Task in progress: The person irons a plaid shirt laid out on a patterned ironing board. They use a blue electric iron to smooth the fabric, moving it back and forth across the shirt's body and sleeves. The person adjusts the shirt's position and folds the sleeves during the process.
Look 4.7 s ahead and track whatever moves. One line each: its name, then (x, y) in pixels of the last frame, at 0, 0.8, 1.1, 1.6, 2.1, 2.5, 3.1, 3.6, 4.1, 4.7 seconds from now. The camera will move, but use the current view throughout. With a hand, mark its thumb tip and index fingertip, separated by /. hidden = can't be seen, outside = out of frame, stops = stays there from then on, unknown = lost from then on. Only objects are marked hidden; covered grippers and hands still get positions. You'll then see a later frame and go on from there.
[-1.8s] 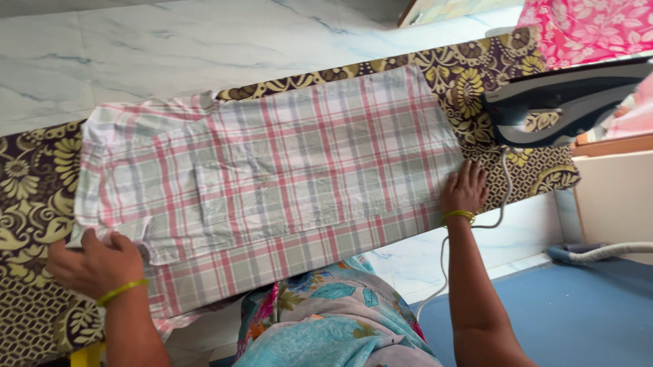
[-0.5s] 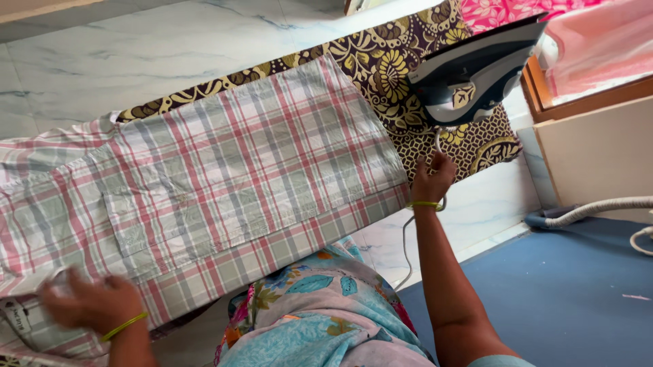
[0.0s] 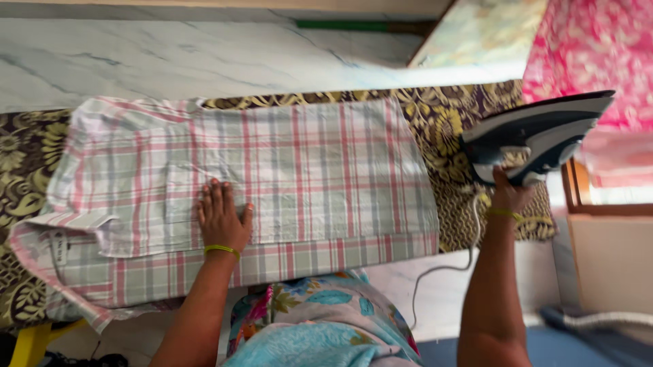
blue electric iron: (531, 138) (362, 174) (265, 147) (296, 156) (377, 182) (260, 207) (401, 195) (404, 171) (383, 162) (362, 142)
left hand: (249, 206)/(224, 182) (243, 206)/(223, 182) (245, 206)/(224, 182) (243, 207)/(223, 182) (237, 208)/(223, 189) (226, 208)/(219, 189) (229, 210)/(219, 191) (230, 213)/(221, 194) (230, 208)/(220, 190) (221, 212)/(209, 190)
right hand: (496, 166)/(507, 164) (379, 167)/(394, 150) (282, 135)/(291, 112) (308, 138)/(326, 127) (401, 180)/(408, 159) (285, 214)/(294, 194) (419, 186)/(437, 181) (416, 156)/(430, 166) (399, 154)/(414, 144) (378, 136)/(393, 120)

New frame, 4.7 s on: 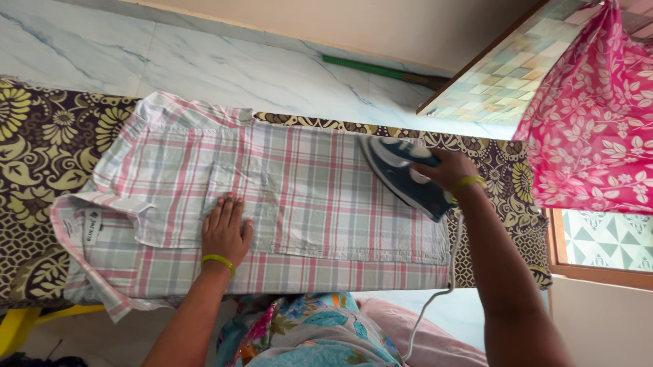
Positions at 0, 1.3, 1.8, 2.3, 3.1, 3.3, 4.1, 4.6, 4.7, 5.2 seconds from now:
blue electric iron: (406, 175) (324, 187) (303, 208) (231, 193) (249, 183) (289, 194) (300, 184) (226, 162) (229, 168) (229, 187)
left hand: (249, 222)/(240, 199) (223, 221)/(212, 200) (202, 223)/(193, 203) (195, 223)/(179, 206) (194, 223)/(183, 206) (226, 220)/(220, 199) (235, 221)/(228, 199) (232, 217)/(224, 199) (231, 218)/(224, 201) (161, 202)/(132, 186)
right hand: (412, 169)/(424, 157) (328, 182)/(334, 172) (307, 207)/(313, 191) (221, 189)/(233, 176) (239, 164)/(261, 159) (283, 180)/(300, 169) (294, 167)/(310, 169) (213, 147)/(231, 134) (212, 154)/(233, 145) (217, 176)/(232, 163)

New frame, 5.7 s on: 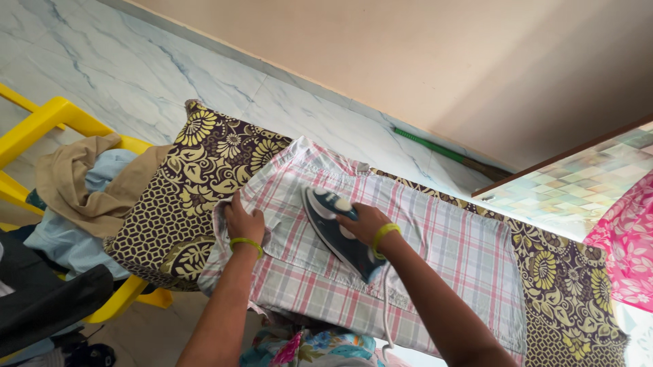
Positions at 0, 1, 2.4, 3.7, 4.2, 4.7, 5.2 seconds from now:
blue electric iron: (342, 231) (294, 200) (300, 203) (267, 180) (278, 187) (313, 203) (312, 214)
pink and grey plaid shirt: (360, 253) (349, 243) (355, 242) (352, 236) (351, 239) (359, 245) (366, 247)
left hand: (256, 211)/(236, 191) (259, 214)/(232, 189) (239, 192)/(240, 186) (224, 197)/(222, 191) (241, 203)/(232, 191) (255, 192)/(235, 182) (262, 201)/(239, 183)
right hand: (337, 218)/(349, 218) (290, 180)/(309, 181) (297, 186)/(314, 184) (258, 168)/(269, 157) (273, 172)/(287, 170) (308, 184)/(322, 188) (306, 203)/(315, 192)

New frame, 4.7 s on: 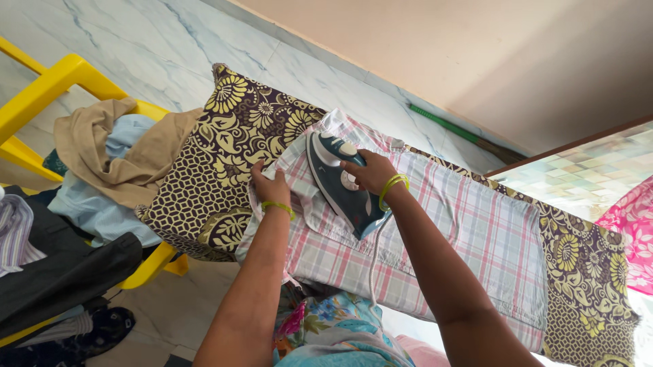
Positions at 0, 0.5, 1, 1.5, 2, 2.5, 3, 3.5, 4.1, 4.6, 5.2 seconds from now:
blue electric iron: (344, 182) (343, 194) (313, 170) (410, 239) (368, 244) (400, 266) (395, 270) (429, 263) (375, 212) (389, 224) (369, 224)
pink and grey plaid shirt: (391, 226) (397, 228) (400, 227) (395, 225) (401, 223) (403, 221) (402, 219) stops
left hand: (280, 170)/(260, 159) (287, 179)/(263, 160) (299, 187)/(269, 174) (316, 218)/(297, 201) (308, 227)/(295, 216) (312, 226)/(299, 216) (316, 226)/(312, 217) (342, 235)/(325, 214) (332, 231)/(319, 213) (334, 232)/(330, 215) (330, 233)/(329, 219)
right hand: (341, 163)/(352, 167) (339, 182)/(345, 171) (305, 158)/(313, 146) (413, 231)/(416, 218) (369, 248)/(368, 226) (407, 271)/(406, 248) (400, 277)/(401, 255) (437, 263)/(439, 249) (374, 205)/(375, 193) (390, 216)/(393, 205) (370, 215)/(376, 205)

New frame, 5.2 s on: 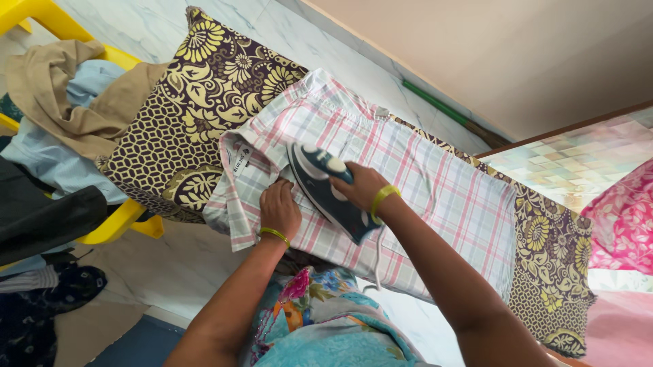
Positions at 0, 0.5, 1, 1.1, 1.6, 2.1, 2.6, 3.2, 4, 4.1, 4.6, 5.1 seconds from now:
blue electric iron: (331, 191) (317, 179) (315, 186) (311, 179) (345, 231) (363, 172) (377, 169) (337, 156) (362, 182) (381, 194) (362, 154) (398, 169)
left hand: (292, 198)/(291, 183) (287, 197)/(287, 185) (281, 195)/(278, 176) (280, 195)/(278, 177) (281, 194)/(281, 184) (315, 191)/(297, 167) (314, 191)/(300, 168) (310, 188)/(297, 168) (311, 188)/(298, 169) (312, 188)/(299, 168) (332, 193)/(327, 173) (331, 190)/(327, 173)
right hand: (331, 181)/(340, 172) (314, 168)/(326, 164) (311, 175)/(323, 165) (307, 166)/(319, 160) (352, 227)/(357, 211) (362, 160)/(368, 153) (376, 157)/(384, 158) (337, 148)/(342, 140) (362, 166)/(378, 168) (383, 180)/(397, 177) (365, 138)/(373, 135) (400, 155)/(408, 158)

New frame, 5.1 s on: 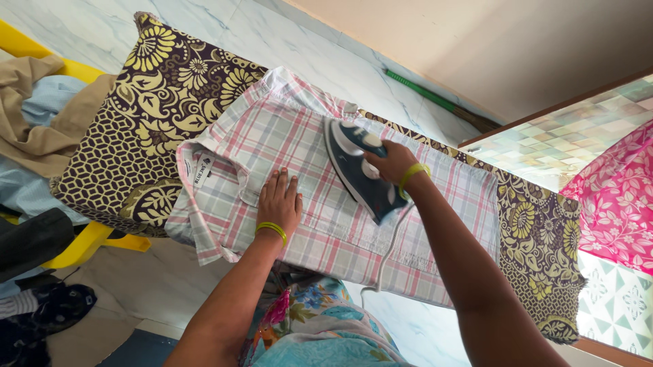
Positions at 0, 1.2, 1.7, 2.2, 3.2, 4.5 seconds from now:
blue electric iron: (364, 169) (365, 207) (379, 186) (412, 235) (459, 257) (466, 226)
left hand: (299, 194)/(294, 176) (296, 197)/(293, 179) (296, 196)/(291, 178) (297, 198)/(292, 181) (332, 216)/(326, 193) (333, 219)/(323, 191)
right hand: (364, 154)/(374, 157) (371, 208)/(373, 194) (381, 177)/(390, 169) (425, 248)/(422, 228) (473, 265)/(475, 249) (476, 220)/(485, 209)

